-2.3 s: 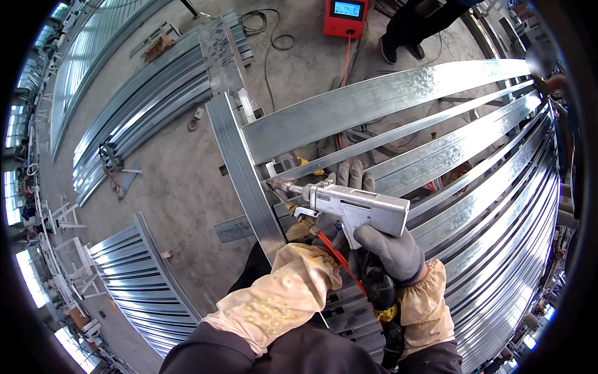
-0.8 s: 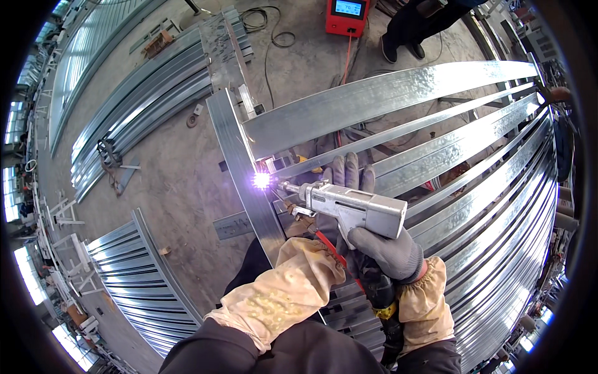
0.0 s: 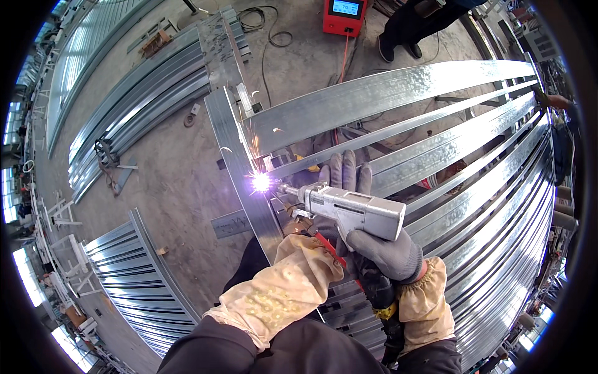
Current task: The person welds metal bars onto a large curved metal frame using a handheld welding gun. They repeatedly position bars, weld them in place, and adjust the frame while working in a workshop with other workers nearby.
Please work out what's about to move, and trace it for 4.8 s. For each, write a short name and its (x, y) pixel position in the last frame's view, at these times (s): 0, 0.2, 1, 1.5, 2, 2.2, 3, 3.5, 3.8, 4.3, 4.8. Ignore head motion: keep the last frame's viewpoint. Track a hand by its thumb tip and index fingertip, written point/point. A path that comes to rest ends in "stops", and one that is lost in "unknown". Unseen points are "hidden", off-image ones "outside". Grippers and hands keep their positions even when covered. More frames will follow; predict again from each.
silver handheld welding gun: (354, 211) (355, 212) (395, 231) (373, 237) (363, 227) (361, 226) (360, 227) (361, 229) (361, 231) (362, 235) (362, 236)
left hand: (366, 188)/(362, 168) (368, 190)/(361, 168) (371, 201)/(368, 174) (355, 229)/(349, 201) (346, 224)/(343, 212) (347, 224)/(345, 212) (347, 232)/(344, 216) (346, 229)/(342, 205) (346, 232)/(339, 206) (350, 254)/(344, 235) (348, 261)/(340, 246)
right hand: (349, 239)/(341, 223) (351, 241)/(342, 221) (393, 262)/(384, 236) (374, 262)/(362, 248) (364, 252)/(354, 234) (362, 251)/(351, 234) (361, 250)/(349, 234) (361, 251)/(349, 239) (361, 252)/(351, 242) (362, 254)/(351, 242) (362, 260)/(351, 239)

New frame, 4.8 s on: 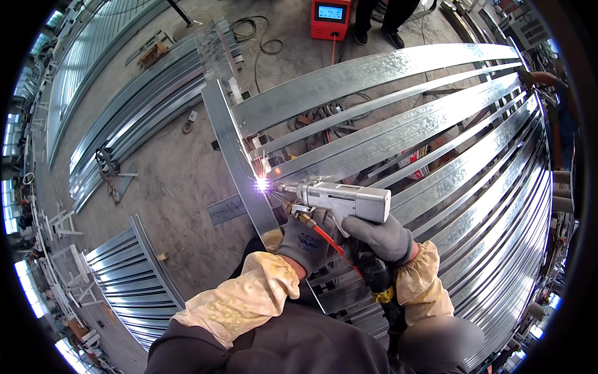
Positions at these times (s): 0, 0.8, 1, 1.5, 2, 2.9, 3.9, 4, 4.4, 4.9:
silver handheld welding gun: (345, 201) (347, 208) (348, 209) (349, 214) (351, 219) (353, 226) (340, 193) stops
left hand: (338, 238)/(329, 223) (327, 257)/(327, 233) (325, 271)/(331, 247) (320, 278)/(331, 260) (318, 277)/(326, 262) (318, 276)/(324, 261) (254, 202)/(233, 181) stops
right hand: (346, 223)/(336, 206) (347, 228)/(337, 222) (348, 231)/(336, 222) (349, 237)/(338, 215) (350, 243)/(340, 220) (353, 249)/(342, 227) (338, 214)/(328, 194) (337, 215)/(327, 197) (335, 216)/(327, 209) (334, 218)/(327, 215)

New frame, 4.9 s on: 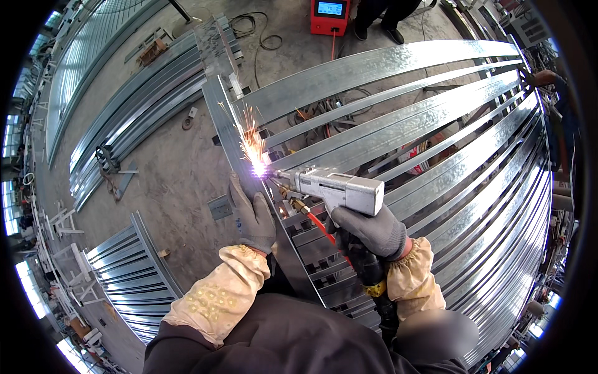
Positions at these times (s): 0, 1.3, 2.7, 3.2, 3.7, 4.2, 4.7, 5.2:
silver handheld welding gun: (340, 190) (344, 201) (347, 212) (349, 216) (349, 220) (350, 224) (352, 227) (352, 230)
right hand: (334, 212)/(328, 209) (338, 223)/(332, 223) (341, 235)/(336, 237) (342, 239)/(338, 240) (343, 243)/(341, 246) (345, 246)/(341, 246) (345, 249)/(343, 249) (346, 252)/(343, 252)

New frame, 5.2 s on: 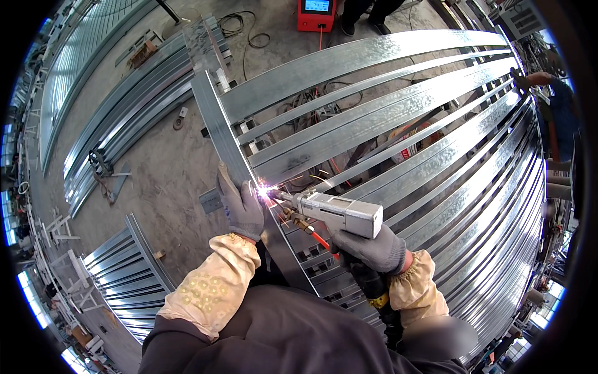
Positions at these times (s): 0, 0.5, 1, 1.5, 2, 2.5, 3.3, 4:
silver handheld welding gun: (339, 213) (348, 189) (326, 172) (325, 172) (324, 174) stops
left hand: (245, 186)/(223, 165) (233, 171)/(218, 154) (228, 150)/(209, 142) stops
right hand: (334, 235)/(332, 237) (348, 212)/(337, 190) (326, 191)/(316, 181) (322, 193)/(314, 188) (318, 195)/(312, 194) (319, 199)/(313, 198) stops

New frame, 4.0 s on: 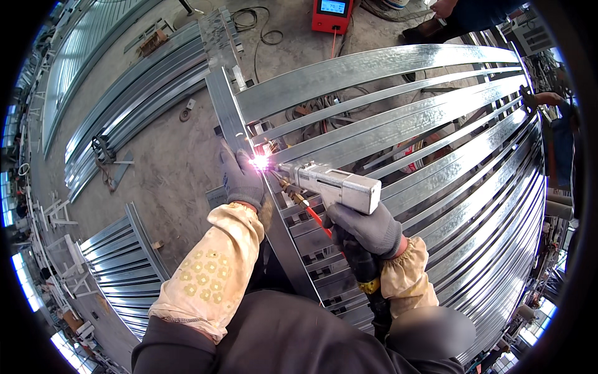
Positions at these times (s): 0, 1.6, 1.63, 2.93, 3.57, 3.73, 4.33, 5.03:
silver handheld welding gun: (337, 187) (342, 200) (342, 200) (344, 209) (350, 207) (361, 205) (355, 204) (329, 200)
left hand: (239, 151)/(223, 141) (240, 149)/(226, 141) (240, 149)/(225, 140) (238, 149)/(222, 139) (237, 150)/(223, 140) (238, 149)/(222, 138) (238, 173)/(228, 153) (302, 211)/(311, 205)
right hand: (330, 209)/(324, 205) (334, 221)/(330, 222) (334, 222)/(330, 221) (337, 231)/(331, 222) (343, 230)/(338, 223) (355, 230)/(348, 206) (343, 234)/(339, 218) (315, 227)/(316, 207)

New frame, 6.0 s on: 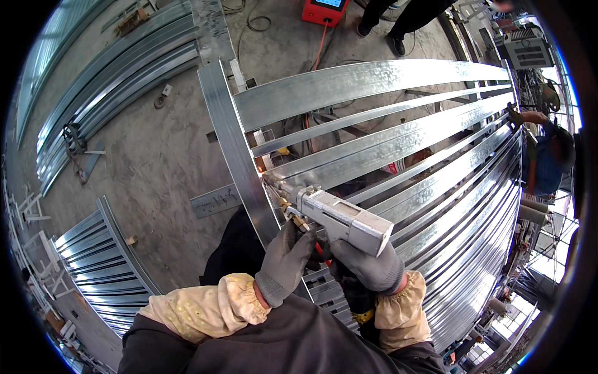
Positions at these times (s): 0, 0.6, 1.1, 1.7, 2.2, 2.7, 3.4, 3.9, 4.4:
silver handheld welding gun: (343, 222) (343, 222) (347, 221) (416, 266) (411, 305) (426, 332) (394, 355) outside (323, 357)
left hand: (309, 230)/(315, 225) (309, 233)/(313, 229) (311, 233)/(316, 227) (319, 252)/(339, 234) (316, 278)/(339, 267) (308, 277)/(337, 157) (243, 163)/(224, 99) (258, 140)/(254, 106) (206, 79)/(215, 61)
right hand: (334, 250)/(328, 224) (334, 248)/(329, 224) (338, 248)/(333, 227) (435, 284)/(400, 264) (421, 333)/(392, 300) (413, 356)/(414, 325) (372, 370)/(377, 357) (333, 373)/(360, 361) (294, 353)/(320, 340)

